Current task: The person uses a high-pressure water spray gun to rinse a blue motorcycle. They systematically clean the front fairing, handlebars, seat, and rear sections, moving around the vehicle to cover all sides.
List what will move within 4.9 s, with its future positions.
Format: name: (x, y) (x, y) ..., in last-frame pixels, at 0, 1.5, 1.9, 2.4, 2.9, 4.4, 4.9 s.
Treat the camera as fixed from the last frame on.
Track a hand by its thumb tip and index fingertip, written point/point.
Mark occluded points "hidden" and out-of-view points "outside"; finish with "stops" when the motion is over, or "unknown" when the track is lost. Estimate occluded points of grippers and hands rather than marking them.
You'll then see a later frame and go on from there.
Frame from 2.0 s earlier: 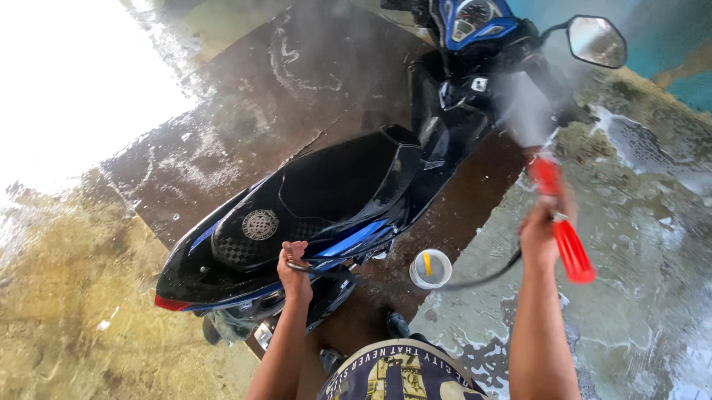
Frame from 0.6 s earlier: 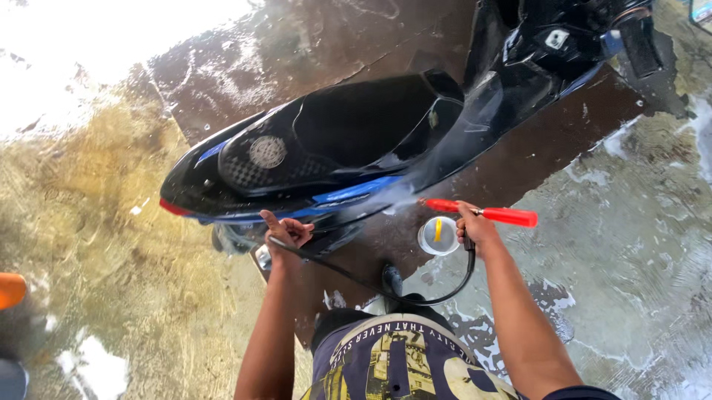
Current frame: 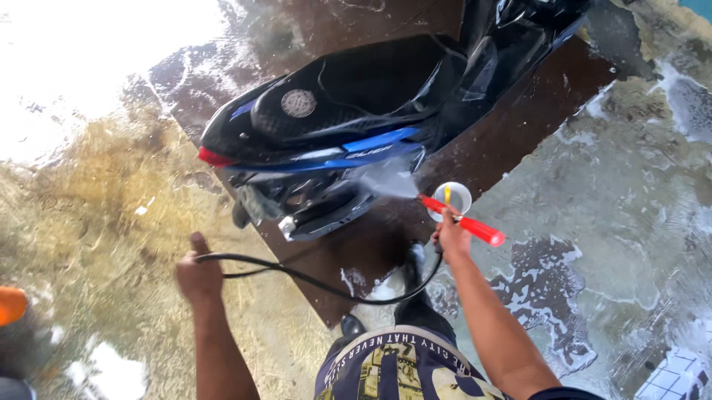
red pressure spray gun: (459, 220) (356, 240) (282, 245) (259, 249) (262, 236) (236, 261) (236, 259)
black water hose: (334, 291) (268, 300) (227, 285) (232, 285) hidden hidden hidden
left hand: (199, 232)/(210, 264) (222, 208)/(224, 202) (227, 194)/(220, 174) (232, 231)/(242, 217) (269, 203)/(252, 184) (255, 215)/(257, 212) (257, 214)/(256, 210)
right hand: (444, 210)/(442, 206) (347, 227)/(356, 216) (266, 236)/(281, 215) (246, 241)/(255, 216) (251, 233)/(257, 209) (230, 251)/(243, 234) (230, 250)/(240, 233)

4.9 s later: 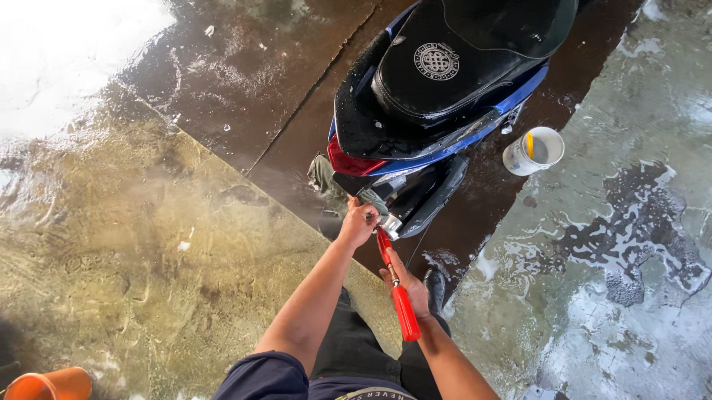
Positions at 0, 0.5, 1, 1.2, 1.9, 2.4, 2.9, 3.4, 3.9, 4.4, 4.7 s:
red pressure spray gun: (396, 282) (383, 281) (407, 291) (431, 295) (419, 297) (464, 276) outside outside outside outside outside
black water hose: hidden hidden hidden hidden hidden (438, 334) (564, 353) outside outside outside outside
left hand: (377, 219)/(375, 215) (376, 219)/(375, 215) (373, 222)/(375, 221) (376, 222)/(378, 220) (414, 314)/(419, 303) (419, 302)/(420, 292) (500, 303)/(486, 280) (669, 172)/(626, 127) (624, 29)/(578, 21) outside outside
right hand: (381, 273)/(390, 249) (373, 274)/(379, 245) (397, 287)/(402, 258) (415, 283)/(426, 256) (393, 282)/(415, 243) (429, 254)/(455, 210) (670, 310)/(703, 263) outside outside outside outside

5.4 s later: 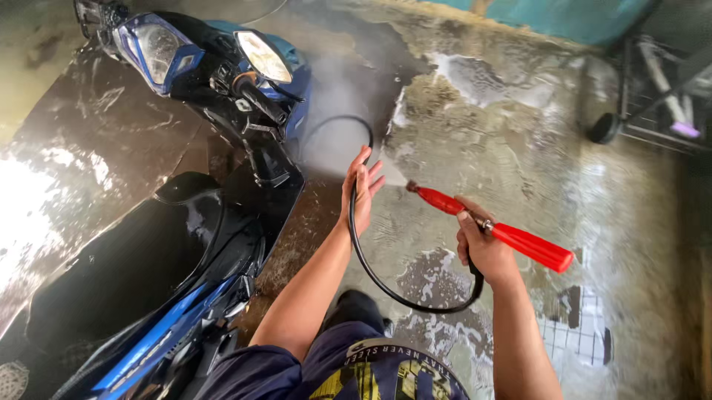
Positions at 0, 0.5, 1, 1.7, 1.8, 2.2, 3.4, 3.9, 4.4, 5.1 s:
red pressure spray gun: (485, 226) (484, 71) outside outside outside outside outside outside outside outside
black water hose: (400, 300) (407, 167) (401, 125) (467, 40) (456, 33) (394, 39) outside outside outside outside
left hand: (362, 167)/(368, 149) (333, 105)/(324, 100) (312, 87)/(303, 88) (312, 33)/(296, 20) (304, 28)/(284, 18) (291, 38)/(265, 35) (269, 52)/(260, 64) (254, 75)/(256, 77) (250, 49)/(257, 58) (240, 22)/(225, 25)
right hand: (466, 212)/(461, 196) (452, 76)/(440, 51) outside outside outside outside outside outside outside outside

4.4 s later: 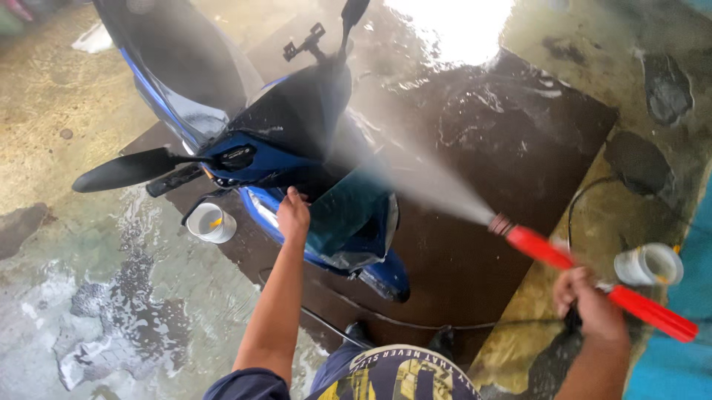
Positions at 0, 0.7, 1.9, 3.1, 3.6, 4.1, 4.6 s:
red pressure spray gun: (595, 282) (638, 192) (501, 43) outside (438, 42) outside outside
black water hose: (467, 327) (589, 293) (504, 148) (517, 94) (464, 109) (482, 53) outside
left hand: (291, 188)/(304, 198) (362, 193)/(341, 171) (385, 160)/(373, 153) (423, 216)/(424, 235) (409, 199)/(429, 205) (442, 122)/(436, 107) (450, 10)/(457, 22)
right hand: (574, 269)/(554, 250) (614, 192)/(588, 184) (484, 38)/(462, 43) outside/(456, 4) (437, 59)/(420, 60) (441, 6)/(422, 12) outside

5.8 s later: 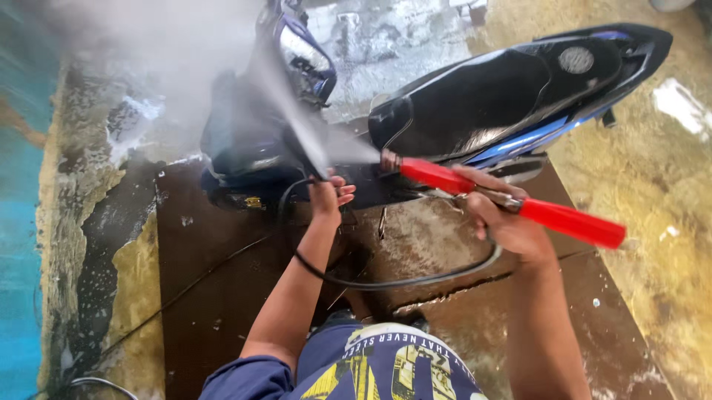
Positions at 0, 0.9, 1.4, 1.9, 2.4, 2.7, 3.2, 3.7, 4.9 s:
red pressure spray gun: (510, 202) (495, 155) (525, 109) (520, 61) (503, 58) (488, 44) (477, 40) (476, 44) (481, 45)
black water hose: (373, 287) (425, 271) (458, 236) (488, 201) (498, 188) (484, 183) (496, 160) (502, 163) (491, 161)
left hand: (317, 161)/(334, 174) (318, 174)/(329, 173) (317, 183)/(324, 168) (339, 186)/(325, 192) (337, 185)/(325, 192) (339, 198)/(328, 201) (352, 172)/(332, 189) (367, 164)/(344, 190) (368, 172)/(343, 194)
right hand: (470, 192)/(462, 166) (468, 160)/(450, 150) (510, 109)/(483, 109) (500, 69)/(480, 73) (493, 61)/(490, 72) (480, 51)/(461, 63) (460, 41)/(463, 55) (461, 48)/(462, 62) (477, 37)/(488, 50)

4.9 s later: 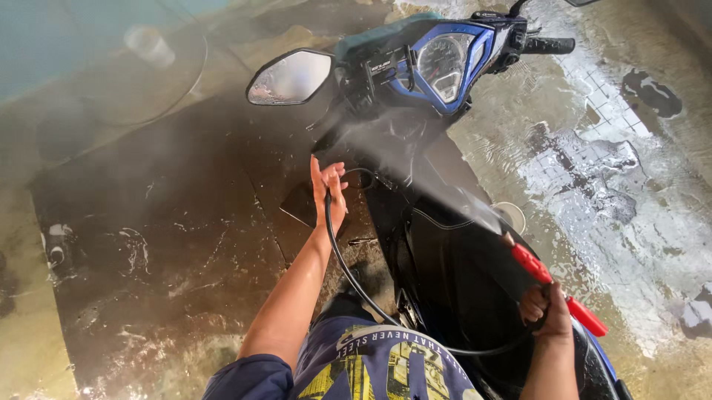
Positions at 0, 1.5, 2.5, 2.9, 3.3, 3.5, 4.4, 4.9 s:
red pressure spray gun: (555, 289) (550, 291) (588, 328) (581, 332) (564, 361) (545, 381) outside outside
black water hose: (384, 314) (393, 320) (417, 355) (417, 382) (400, 398) outside outside outside
left hand: (332, 173)/(313, 158) (340, 168)/(310, 157) (420, 202)/(410, 180) (427, 227)/(430, 209) (423, 246)/(430, 234) (382, 244)/(392, 236) (389, 339)/(404, 329) (421, 365)/(430, 363)
right hand: (563, 280)/(550, 300) (549, 280)/(538, 303) (573, 308)/(564, 300) (565, 314)/(551, 294) (548, 339)/(542, 319) (531, 357)/(533, 337) outside outside

